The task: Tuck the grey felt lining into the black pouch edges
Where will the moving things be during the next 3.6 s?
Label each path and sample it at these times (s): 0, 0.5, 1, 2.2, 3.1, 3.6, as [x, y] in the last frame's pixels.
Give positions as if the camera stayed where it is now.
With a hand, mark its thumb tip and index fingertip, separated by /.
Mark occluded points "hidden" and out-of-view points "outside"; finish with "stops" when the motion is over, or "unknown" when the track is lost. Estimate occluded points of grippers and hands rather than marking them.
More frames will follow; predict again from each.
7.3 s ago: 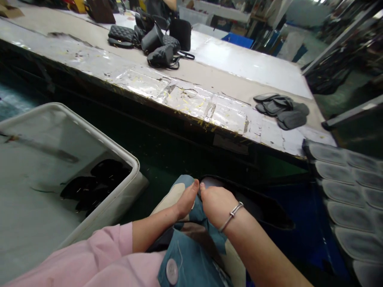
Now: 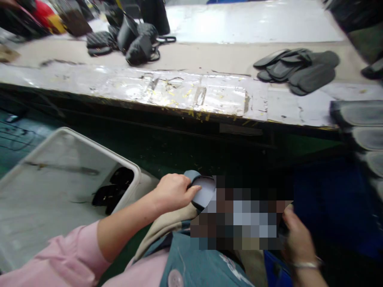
black oval pouch: [241, 212] [229, 210] [232, 218] [220, 211] [223, 213] [227, 211]
left hand: [196, 185]/[184, 192] [189, 187]/[181, 192] [198, 184]/[187, 189] [169, 168]/[177, 180] [198, 186]/[199, 182] [200, 186]/[201, 187]

